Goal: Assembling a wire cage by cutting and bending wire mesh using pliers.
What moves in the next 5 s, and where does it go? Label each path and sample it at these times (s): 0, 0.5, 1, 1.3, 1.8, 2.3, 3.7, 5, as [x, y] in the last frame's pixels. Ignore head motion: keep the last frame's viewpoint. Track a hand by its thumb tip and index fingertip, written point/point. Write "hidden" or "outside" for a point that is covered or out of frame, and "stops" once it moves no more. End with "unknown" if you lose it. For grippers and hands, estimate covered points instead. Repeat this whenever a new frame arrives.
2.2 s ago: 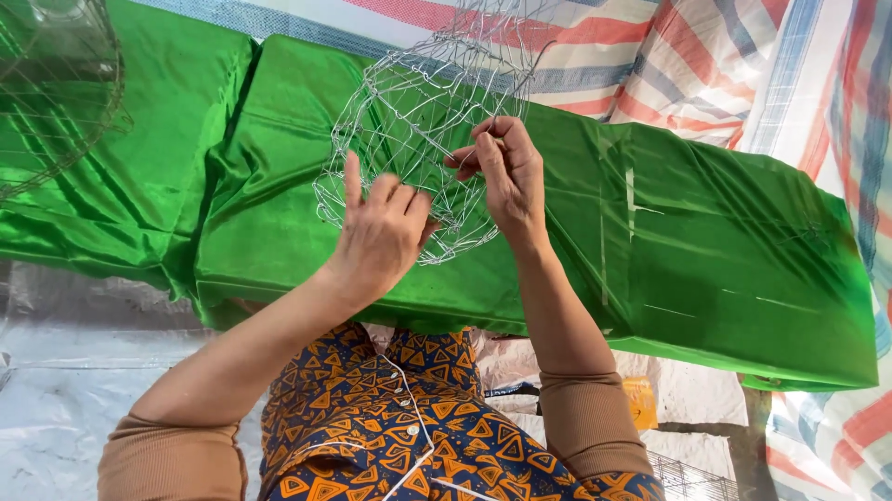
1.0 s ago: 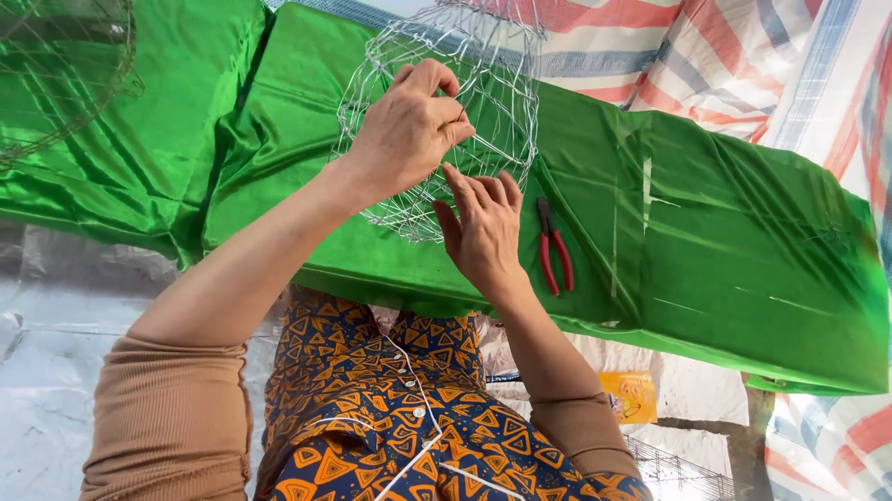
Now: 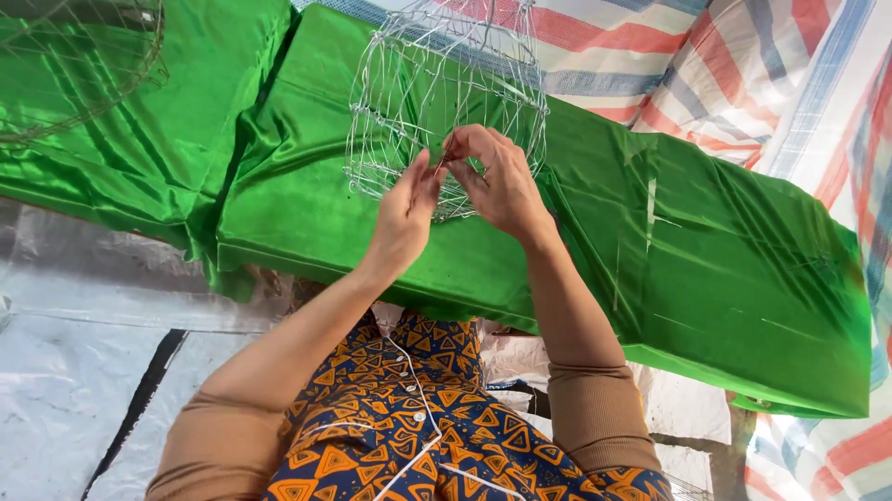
silver wire mesh cage: [446, 109] [438, 113] [432, 115] [421, 109] [436, 119] [440, 124] [440, 140] [455, 154]
left hand: [437, 180]/[431, 152] [425, 146]/[441, 164] [411, 144]/[423, 179] [398, 149]/[411, 175] [416, 167]/[425, 198] [423, 179]/[433, 206] [422, 206]/[434, 223] [448, 253]/[437, 248]
right hand: [444, 163]/[448, 155] [472, 152]/[478, 129] [486, 132]/[489, 116] [492, 99]/[492, 79] [473, 103]/[473, 93] [489, 118]/[487, 108] [468, 129]/[473, 116] [478, 173]/[481, 170]

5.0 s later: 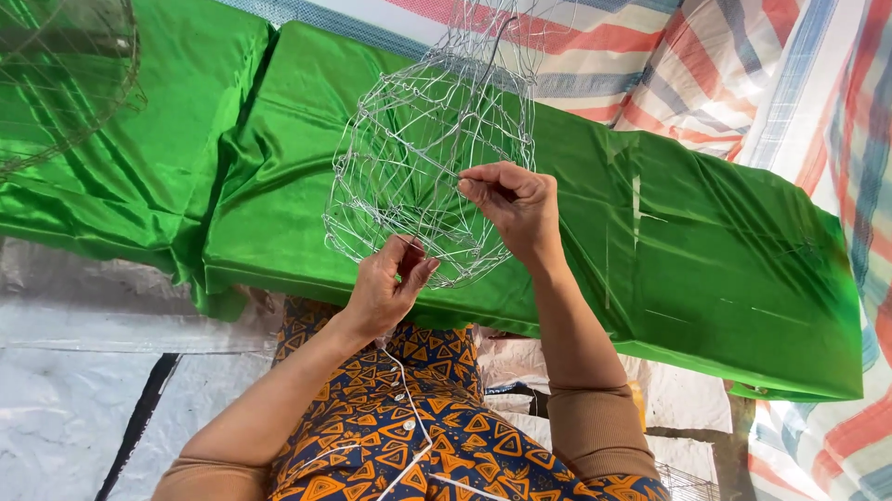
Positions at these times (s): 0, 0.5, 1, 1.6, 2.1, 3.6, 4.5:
silver wire mesh cage: [435, 164] [429, 163] [429, 160] [428, 164] [443, 162] [470, 177] [454, 167]
thin strand of tie wire: hidden hidden hidden [440, 209] [437, 244] [413, 336] [432, 310]
left hand: [435, 262]/[423, 259] [436, 257]/[427, 261] [423, 238]/[437, 255] [422, 233]/[446, 236] [430, 233]/[449, 229] [444, 220]/[457, 225] [447, 194]/[456, 206]
right hand: [459, 182]/[461, 180] [479, 180]/[479, 176] [450, 191]/[455, 144] [447, 178]/[451, 168] [428, 252]/[428, 248] [422, 355]/[405, 335] [448, 336]/[437, 331]

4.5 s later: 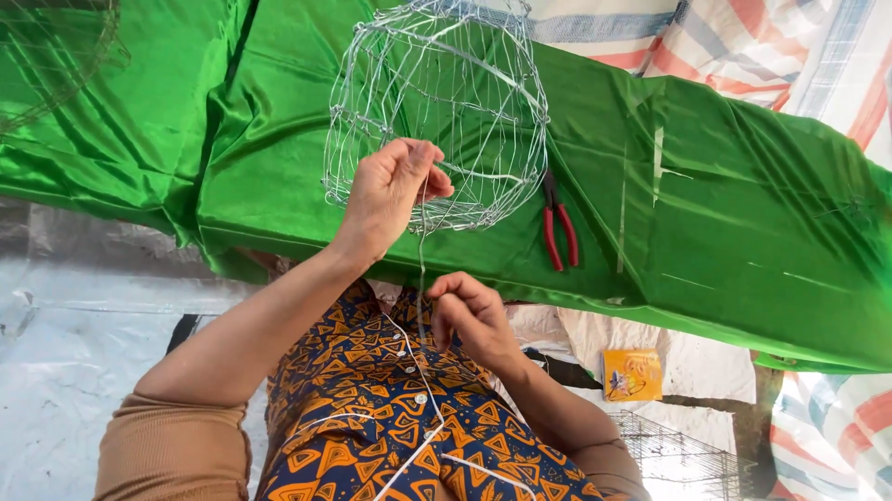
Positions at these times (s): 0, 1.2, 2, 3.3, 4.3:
silver wire mesh cage: [439, 114] [426, 118] [437, 125] [434, 125] [440, 137]
thin strand of tie wire: [421, 271] [464, 238] [473, 245] [511, 163] [498, 196]
left hand: [431, 144]/[445, 159] [433, 157]/[417, 104] [466, 140]/[462, 130] [455, 124]/[448, 119] [484, 157]/[454, 146]
right hand: [440, 300]/[429, 294] [439, 275]/[430, 257] [477, 308]/[455, 278] [484, 174]/[498, 186] [471, 203]/[476, 209]

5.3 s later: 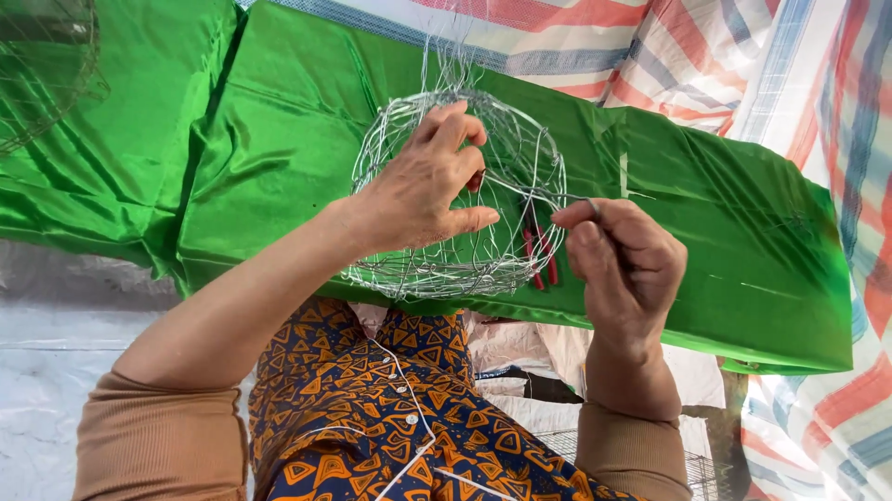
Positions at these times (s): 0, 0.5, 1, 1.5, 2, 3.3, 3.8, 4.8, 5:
silver wire mesh cage: [457, 189] [410, 123] [420, 142] [414, 140] [415, 147] [408, 154] [407, 158] [408, 166] [402, 167]
thin strand of tie wire: [578, 200] [522, 199] [494, 102] [497, 160] [479, 154] [433, 248] [425, 267] [425, 284] [416, 281]
left hand: [498, 216]/[468, 188] [450, 193]/[435, 170] [443, 216]/[442, 204] [460, 234]/[440, 227] [446, 249]/[444, 227] [431, 247]/[415, 250] [420, 263]/[402, 264] [409, 309]/[416, 298] [409, 284]/[415, 269]
right hand: [577, 220]/[558, 219] [528, 208]/[530, 192] [498, 107]/[499, 110] [507, 164]/[501, 163] [495, 156]/[491, 177] [444, 239]/[464, 255] [432, 264]/[444, 264] [412, 288]/[424, 296] [409, 307]/[419, 287]

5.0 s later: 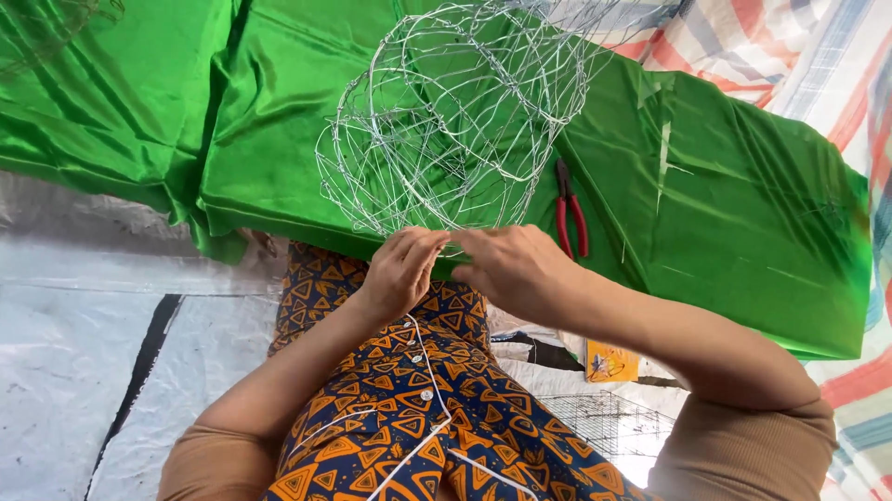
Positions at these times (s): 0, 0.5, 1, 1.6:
thin strand of tie wire: [454, 248] [470, 238] stops
right hand: [452, 276]/[460, 255] [514, 259]/[499, 257] [513, 231]/[483, 222] [512, 246]/[512, 263]

